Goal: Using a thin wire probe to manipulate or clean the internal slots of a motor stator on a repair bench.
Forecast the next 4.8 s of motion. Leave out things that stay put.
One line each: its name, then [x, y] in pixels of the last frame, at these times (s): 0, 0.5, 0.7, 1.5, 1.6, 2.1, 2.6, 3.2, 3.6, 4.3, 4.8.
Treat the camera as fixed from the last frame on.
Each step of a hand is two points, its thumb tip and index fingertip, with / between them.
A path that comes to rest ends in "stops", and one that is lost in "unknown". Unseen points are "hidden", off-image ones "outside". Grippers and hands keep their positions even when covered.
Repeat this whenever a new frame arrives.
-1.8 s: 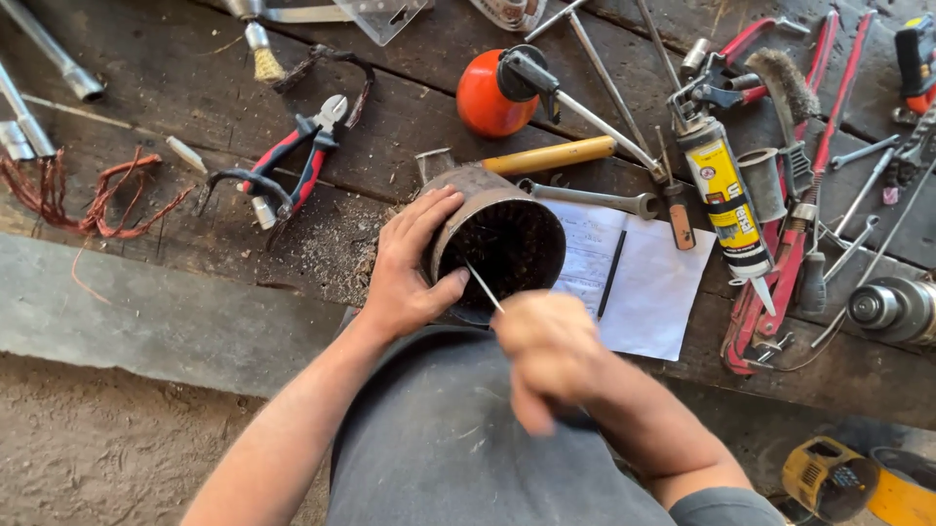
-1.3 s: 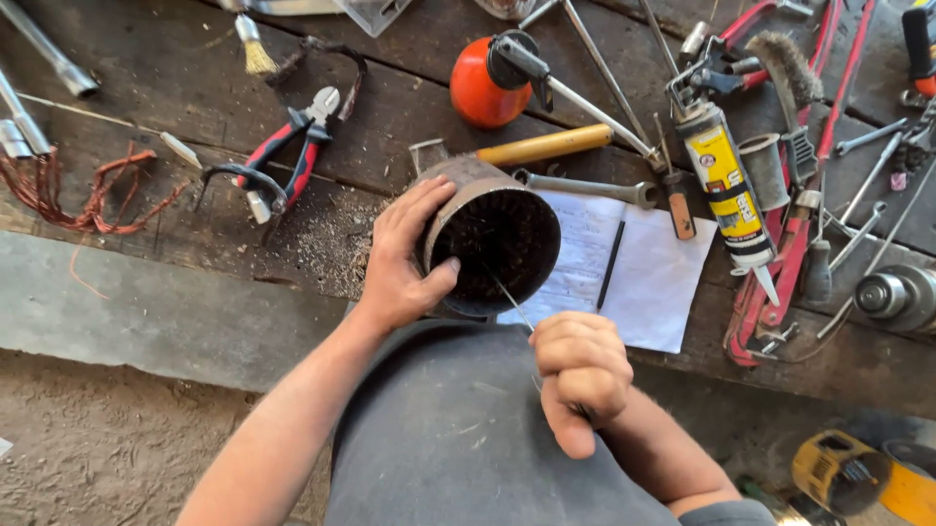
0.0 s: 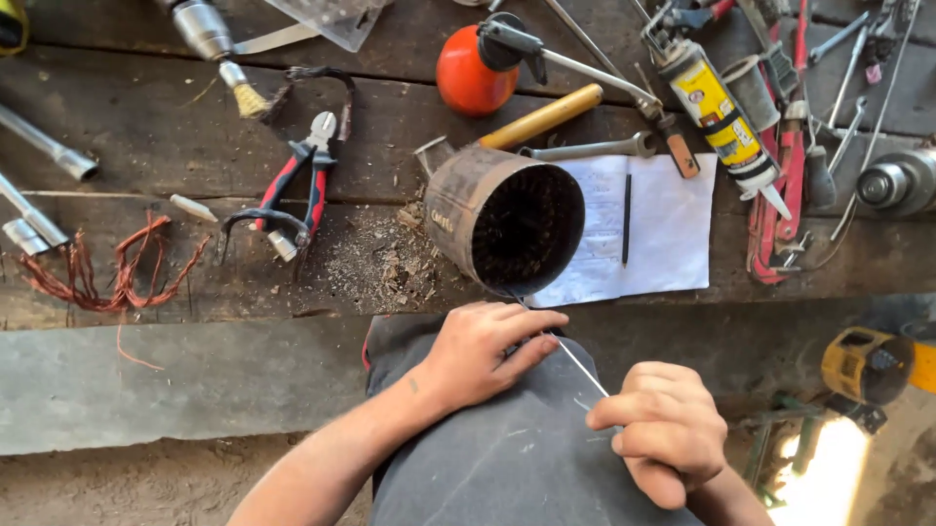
thin wire probe with loop handle: [592, 380] [610, 316] [626, 299] [609, 227] [607, 221] [601, 195] [597, 195] [598, 202] stops
left hand: [554, 342]/[562, 320] [553, 309]/[559, 255] [557, 304]/[561, 245] [589, 239]/[583, 212] [581, 230]/[581, 204] [567, 218]/[568, 195] [563, 218]/[563, 197] [565, 217]/[567, 197] stops
right hand: [672, 497]/[626, 444] [634, 407]/[609, 368] [644, 390]/[624, 356] [653, 250]/[629, 229] [657, 242]/[627, 226] [654, 216]/[621, 198] [651, 217]/[617, 200] [649, 224]/[611, 212] stops

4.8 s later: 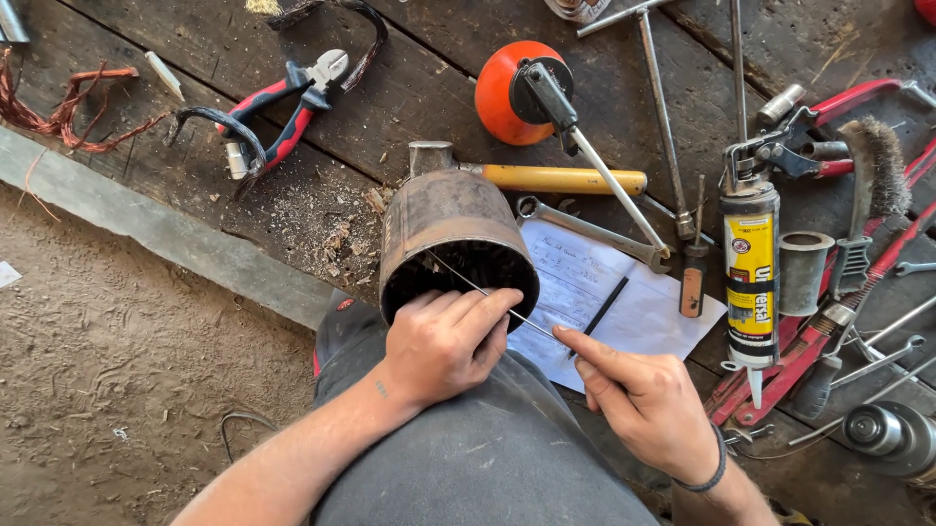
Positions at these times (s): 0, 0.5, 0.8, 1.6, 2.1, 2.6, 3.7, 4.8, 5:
cylindrical metal motor stator: [458, 253] [456, 252] [455, 254] [446, 258] [453, 273] [453, 282] [408, 308] [380, 344] [385, 343]
thin wire probe with loop handle: [535, 326] [537, 324] [533, 320] [492, 331] [475, 352] [518, 369] [632, 306] stops
left hand: [501, 310]/[517, 296] [505, 312]/[518, 294] [500, 312]/[514, 295] [466, 347]/[488, 338] [410, 256]/[466, 200] [403, 250]/[463, 198] [368, 352]/[337, 231] [328, 431]/[323, 270] [354, 421]/[336, 287]
right hand: [585, 368]/[556, 330] [585, 366]/[558, 330] [584, 360]/[554, 323] [520, 405]/[503, 350] [496, 430]/[493, 385] [533, 456]/[539, 414] [463, 327]/[503, 272] [364, 418]/[454, 332] [372, 419]/[441, 327]

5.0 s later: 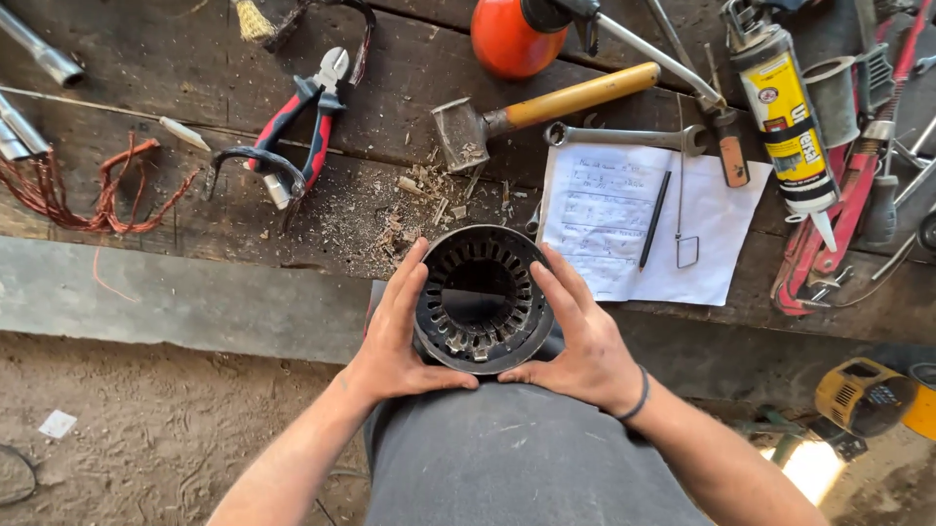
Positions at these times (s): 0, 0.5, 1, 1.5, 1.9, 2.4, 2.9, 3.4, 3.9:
cylindrical metal motor stator: [484, 300] [493, 285] [500, 269] [498, 264] [501, 267] [501, 262] [493, 263] [503, 256] [503, 276]
thin wire probe with loop handle: [680, 202] [680, 202] [680, 202] [680, 202] [680, 202] [680, 202] [680, 202] [670, 210] [701, 308]
left hand: [480, 386]/[424, 259] [496, 372]/[460, 270] [502, 361]/[459, 258] [501, 354]/[460, 251] [500, 353]/[462, 250] [500, 353]/[462, 247] [496, 354]/[461, 252] [493, 342]/[465, 239] [470, 344]/[460, 260]
right hand: [496, 377]/[533, 262] [518, 369]/[511, 242] [526, 354]/[534, 214] [534, 341]/[538, 264] [534, 348]/[531, 270] [539, 352]/[528, 258] [514, 255]/[496, 225] [667, 221]/[678, 227] [712, 301]/[671, 279]

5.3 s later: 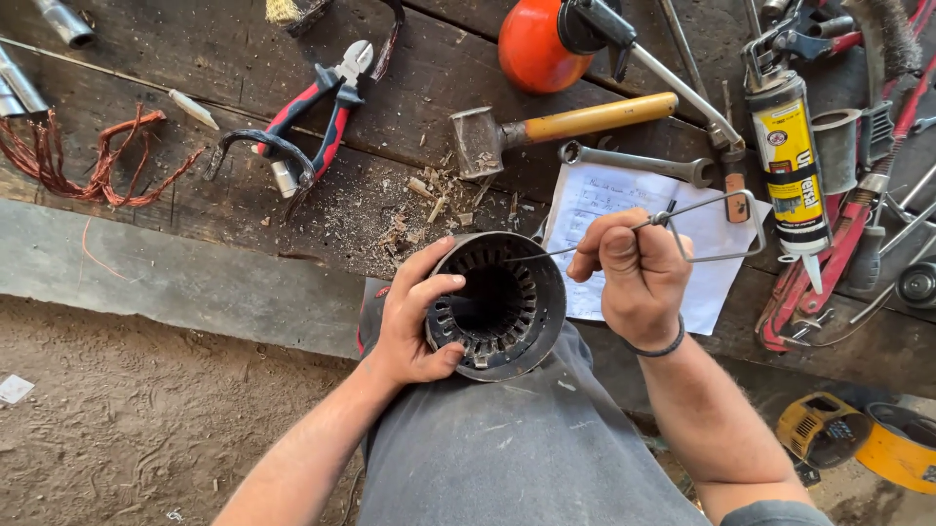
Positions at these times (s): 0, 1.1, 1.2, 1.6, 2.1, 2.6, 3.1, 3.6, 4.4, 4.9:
cylindrical metal motor stator: [493, 305] [493, 304] [492, 304] [496, 305] [498, 302] [500, 300] [503, 297] stops
thin wire probe with loop handle: [643, 224] [572, 242] [561, 256] [588, 223] [650, 252] [548, 214] [630, 196] [645, 178] [642, 166] [605, 169]
left hand: [464, 354]/[463, 279] [465, 353]/[463, 277] [465, 352]/[463, 277] [466, 352]/[463, 277] [466, 351]/[463, 273] [469, 352]/[465, 273] [465, 290]/[476, 233] [520, 240]/[521, 235] [514, 233]/[510, 234] [508, 243]/[503, 242]
right hand: [619, 231]/[582, 253] [531, 249]/[520, 254] [529, 260]/[515, 262] [547, 231]/[536, 241] [613, 258]/[580, 269] [502, 221]/[506, 238] [627, 193]/[571, 219] [642, 173]/[585, 202] [622, 158]/[579, 192] [590, 154]/[558, 194]

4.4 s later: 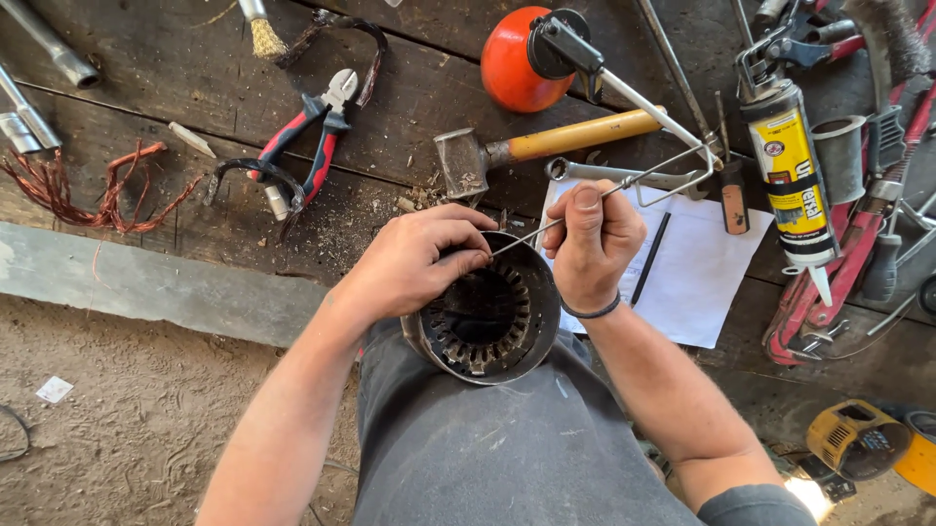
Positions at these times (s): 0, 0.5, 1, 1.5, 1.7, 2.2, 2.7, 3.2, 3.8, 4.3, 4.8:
thin wire probe with loop handle: [603, 194] [561, 198] [537, 208] [519, 211] [520, 209] [503, 210] [477, 246] [570, 232] [586, 219] [581, 216] [578, 216]
left hand: [489, 256]/[487, 256] [484, 266]/[480, 264] [472, 275]/[467, 272] [466, 280]/[471, 274] [464, 278]/[472, 275] [479, 259]/[464, 275] [470, 268]/[463, 272] [461, 265]/[477, 273] stops
right hand: [589, 184]/[552, 215] [555, 181]/[530, 219] [510, 205]/[498, 239] [489, 219]/[481, 246] [486, 222]/[481, 248] [465, 221]/[468, 226] [475, 229]/[458, 236] [666, 185]/[611, 182] [694, 176]/[643, 165] [680, 174]/[634, 166] [681, 177]/[627, 165]

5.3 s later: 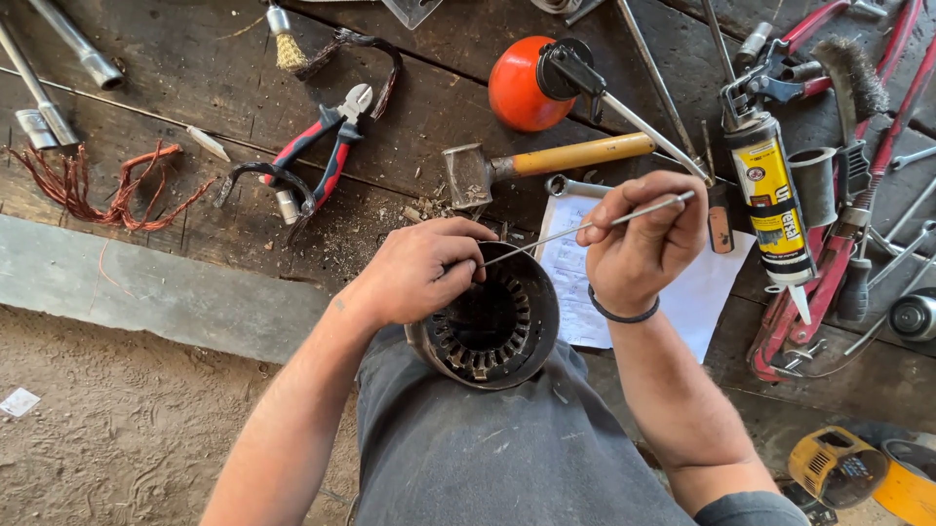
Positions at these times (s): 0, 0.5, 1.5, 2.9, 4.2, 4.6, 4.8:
thin wire probe with loop handle: [582, 228] [578, 241] [571, 250] [592, 254] [519, 228] [489, 184] [495, 179]
left hand: [470, 266]/[477, 279] [471, 267]/[479, 279] [467, 266]/[473, 280] [490, 252]/[494, 253] [465, 269]/[473, 277] [466, 268]/[462, 269] [465, 268]/[475, 259]
right hand: [686, 203]/[634, 191] [669, 218]/[617, 211] [654, 254]/[612, 235] [702, 268]/[588, 293] [489, 246]/[443, 210] [459, 194]/[422, 172] [470, 182]/[433, 150]

